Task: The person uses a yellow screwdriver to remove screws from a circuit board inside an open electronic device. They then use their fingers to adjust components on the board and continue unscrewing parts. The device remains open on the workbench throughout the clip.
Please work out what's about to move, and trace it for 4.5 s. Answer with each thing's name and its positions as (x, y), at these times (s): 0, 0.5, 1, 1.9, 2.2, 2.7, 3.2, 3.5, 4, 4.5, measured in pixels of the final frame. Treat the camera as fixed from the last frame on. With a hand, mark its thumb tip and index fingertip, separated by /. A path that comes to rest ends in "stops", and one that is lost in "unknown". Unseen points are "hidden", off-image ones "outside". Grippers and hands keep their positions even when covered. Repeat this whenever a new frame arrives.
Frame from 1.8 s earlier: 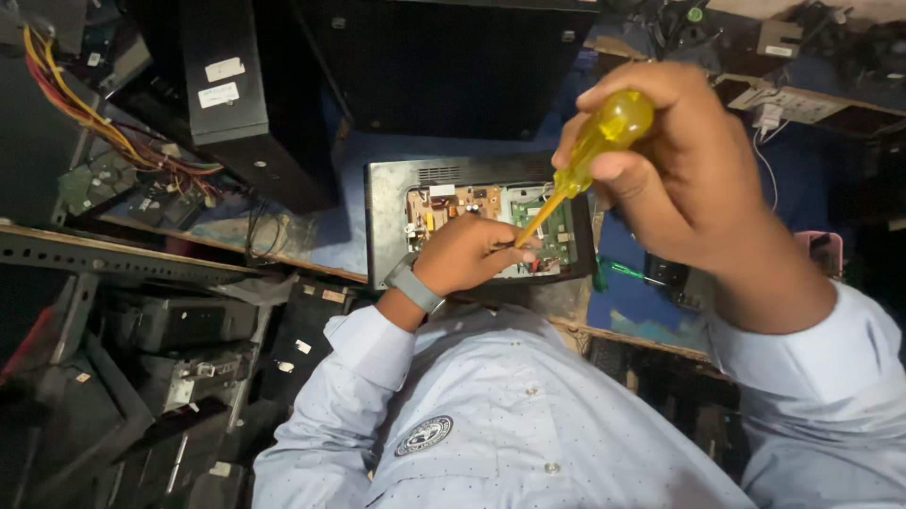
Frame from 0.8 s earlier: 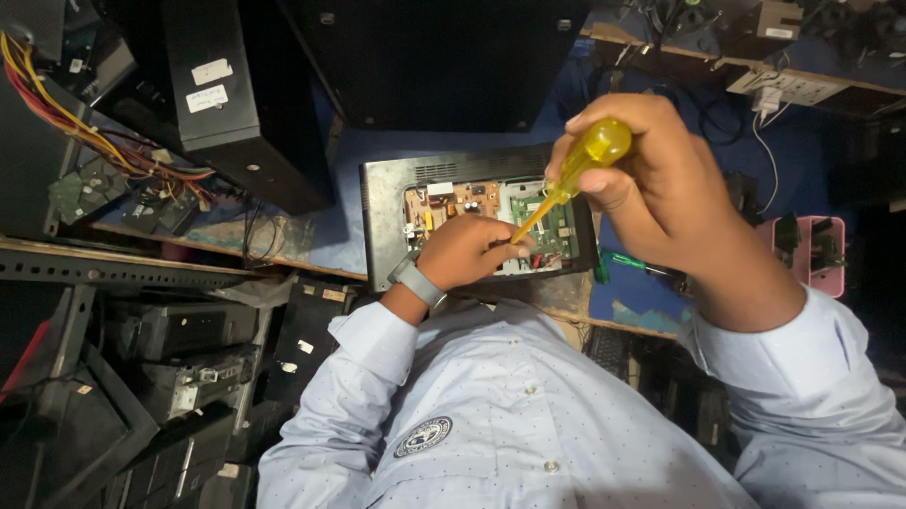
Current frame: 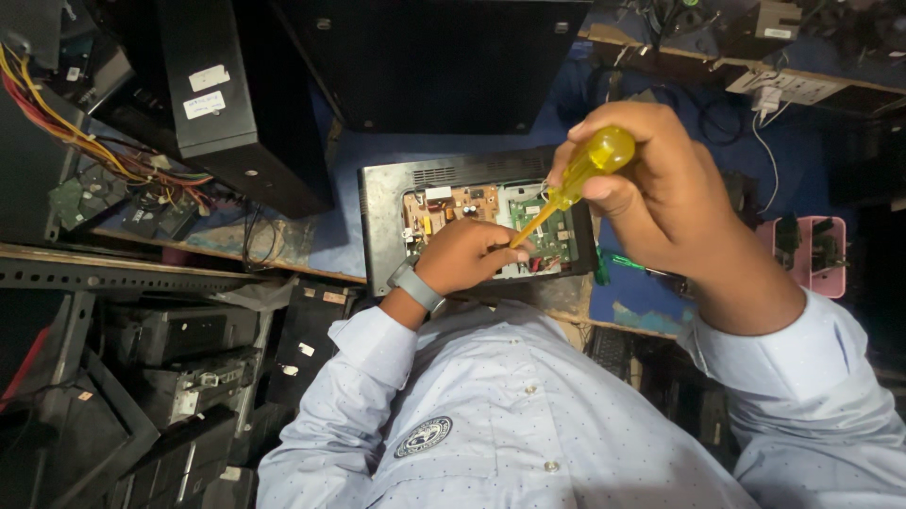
yellow screwdriver: (573, 187) (566, 202) (580, 225) (579, 201) (588, 231) (602, 245) (617, 239) (595, 225) (633, 242) (622, 258)
left hand: (527, 258)/(532, 250) (528, 263)/(522, 258) (519, 257)/(507, 253) (532, 254)/(546, 218) (553, 249)/(549, 246) (578, 259)/(561, 243) (581, 262)/(575, 247) (572, 260)/(555, 252) (576, 268)/(594, 249) (570, 275)/(587, 247)
right hand: (585, 186)/(582, 130) (585, 202)/(559, 151) (609, 228)/(598, 211) (660, 211)/(587, 204) (669, 252)/(571, 211) (597, 241)/(617, 194) (633, 247)/(642, 224) (565, 273)/(609, 240) (608, 252)/(604, 227) (584, 265)/(595, 248)

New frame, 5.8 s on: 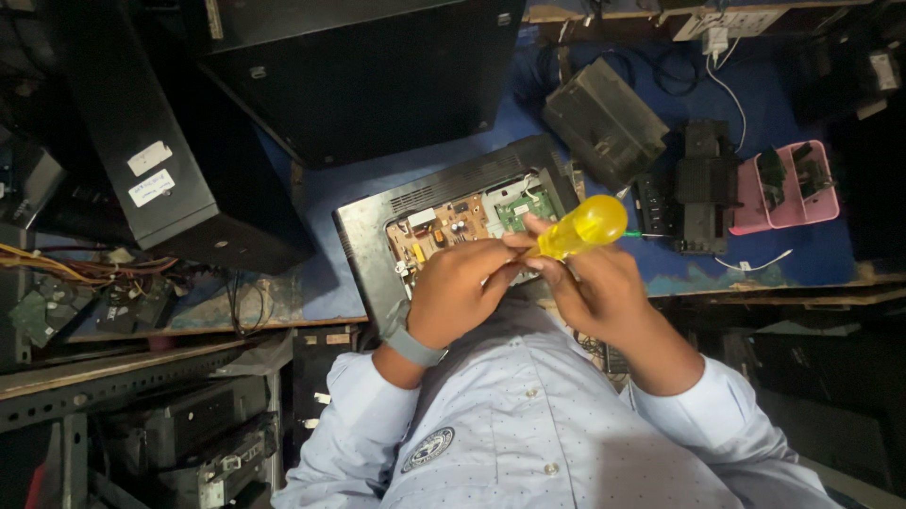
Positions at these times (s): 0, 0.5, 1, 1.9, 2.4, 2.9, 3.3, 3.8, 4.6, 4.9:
yellow screwdriver: (569, 236) (571, 239) (560, 236) (526, 245) (512, 241) (366, 361) (389, 394) (410, 394) (428, 409) (429, 401)
left hand: (522, 267)/(522, 259) (523, 267)/(525, 254) (524, 265)/(521, 252) (515, 268)/(501, 259) (516, 273)/(500, 262) (466, 279)/(456, 270) (414, 288)/(420, 296) (424, 300)/(421, 304) (440, 324)/(438, 329) (441, 327)/(440, 331)
right hand: (535, 260)/(531, 243) (539, 260)/(530, 237) (540, 258)/(530, 241) (516, 279)/(512, 239) (514, 279)/(507, 250) (509, 268)/(508, 256) (630, 216)/(638, 213) (615, 259)/(620, 259) (852, 476)/(739, 467) (753, 499)/(660, 435)

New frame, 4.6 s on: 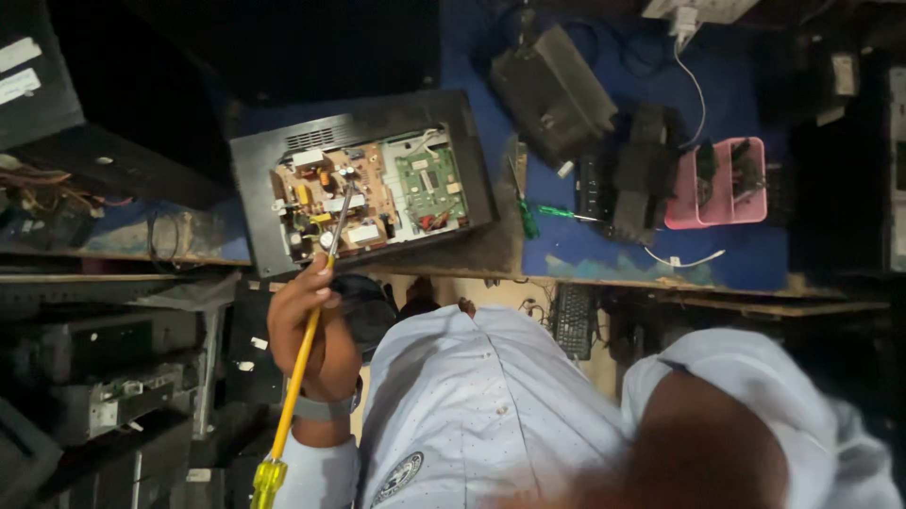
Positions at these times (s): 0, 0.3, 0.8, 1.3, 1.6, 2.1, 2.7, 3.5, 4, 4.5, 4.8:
yellow screwdriver: (299, 375) (301, 366) (272, 402) (449, 326) (451, 274) (438, 260) (438, 244) (458, 124) (438, 102) (447, 102) (450, 105)
left hand: (329, 286)/(324, 291) (329, 288)/(324, 292) (316, 285)/(315, 284) (397, 238)/(402, 202) (412, 222)/(404, 194) (397, 214)/(390, 192) (404, 209)/(386, 175) (402, 178)/(404, 154) (401, 166)/(403, 147) stops
right hand: outside/(533, 489) outside/(474, 440) outside/(453, 404) (420, 374)/(414, 342) (452, 324)/(451, 306) (457, 305)/(458, 280) (454, 304)/(464, 277) (412, 156)/(403, 120) (398, 132)/(393, 97) (404, 135)/(400, 114) (408, 138)/(407, 111)

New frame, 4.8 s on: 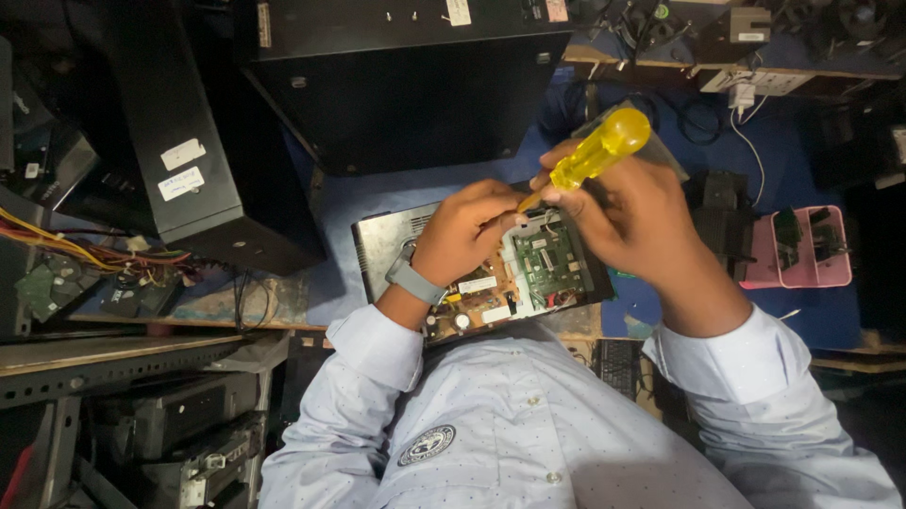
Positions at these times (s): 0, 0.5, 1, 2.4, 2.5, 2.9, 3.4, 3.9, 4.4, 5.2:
yellow screwdriver: (580, 165) (570, 170) (565, 161) (567, 119) (574, 114) (546, 118) (555, 132) (541, 148) (546, 133) (555, 137)
left hand: (523, 220)/(527, 205) (523, 219)/(519, 204) (523, 219)/(508, 207) (521, 191)/(515, 177) (527, 197)/(518, 171) (510, 187)/(516, 165) (523, 199)/(526, 166) (518, 197)/(504, 176) (518, 191)/(509, 172) (517, 198)/(508, 177)
right hand: (554, 190)/(556, 169) (550, 196)/(539, 149) (540, 168)/(567, 125) (550, 118)/(590, 91) (567, 119)/(584, 88) (561, 123)/(538, 96) (532, 147)/(569, 115) (507, 177)/(521, 151) (528, 169)/(529, 136) (515, 180)/(525, 153)

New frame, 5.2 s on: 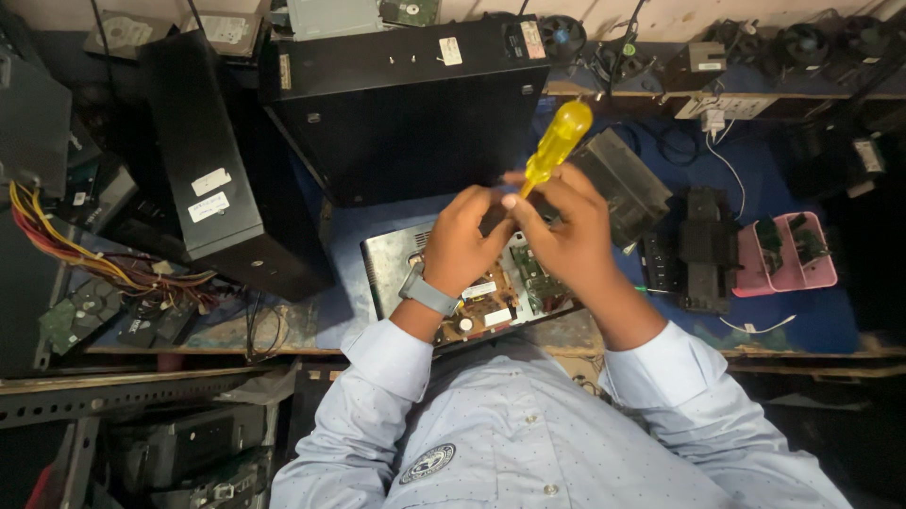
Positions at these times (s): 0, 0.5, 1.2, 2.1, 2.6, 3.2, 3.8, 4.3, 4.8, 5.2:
yellow screwdriver: (544, 161) (518, 167) (523, 167) (480, 199) (453, 203) (334, 377) (325, 399) (331, 404) (343, 412) (383, 403)
left hand: (513, 219)/(503, 200) (509, 217)/(503, 199) (513, 220)/(502, 206) (514, 225)/(485, 226) (510, 206)/(476, 221) (415, 258)/(397, 286) (384, 295)/(371, 320) (386, 298)/(371, 324) (388, 308)/(377, 331) (408, 317)/(399, 339)
right hand: (510, 201)/(518, 176) (507, 211)/(511, 188) (527, 211)/(521, 191) (501, 247)/(504, 234) (505, 247)/(498, 235) (501, 247)/(505, 244) (510, 248)/(494, 236) (496, 244)/(495, 236) (545, 206)/(545, 198) (634, 295)/(630, 291)

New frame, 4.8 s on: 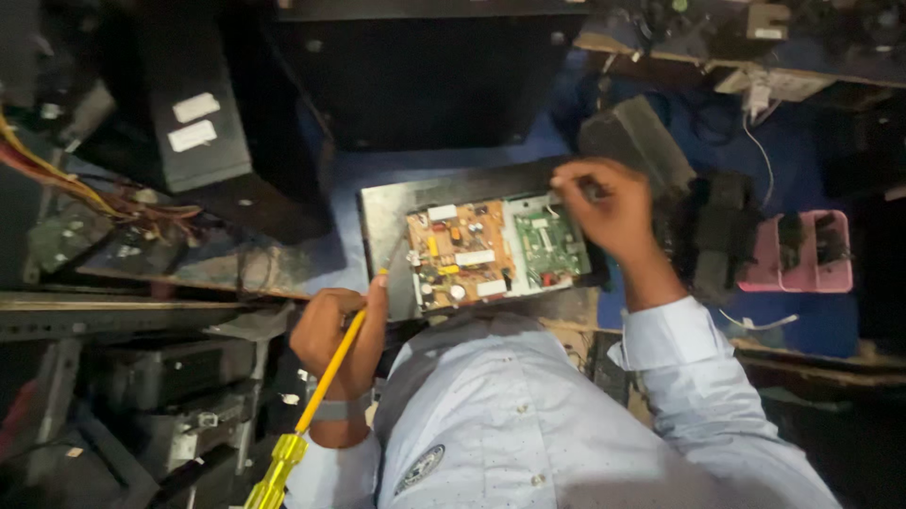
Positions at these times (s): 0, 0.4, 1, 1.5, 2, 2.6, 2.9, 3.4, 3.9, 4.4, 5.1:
yellow screwdriver: (320, 390) (363, 382) (385, 402) (383, 411) (422, 445) (317, 404) (365, 167) (399, 120) (397, 126) (395, 121) (394, 132)
left hand: (378, 282)/(364, 306) (400, 293)/(387, 316) (412, 327)/(400, 358) (413, 334)/(399, 358) (485, 356)/(462, 378) (437, 326)/(412, 322) (386, 226)/(376, 191) (391, 185)/(387, 159) (393, 189)/(388, 162) stops
right hand: (564, 183)/(564, 174) (638, 283)/(634, 279) (626, 312)/(628, 311) (663, 303)/(666, 297) (580, 324)/(585, 311) (430, 325)/(425, 316) (402, 234)/(394, 223) (401, 210)/(394, 201) (395, 211)/(390, 201) (390, 213)/(385, 201) (397, 210)/(386, 200)

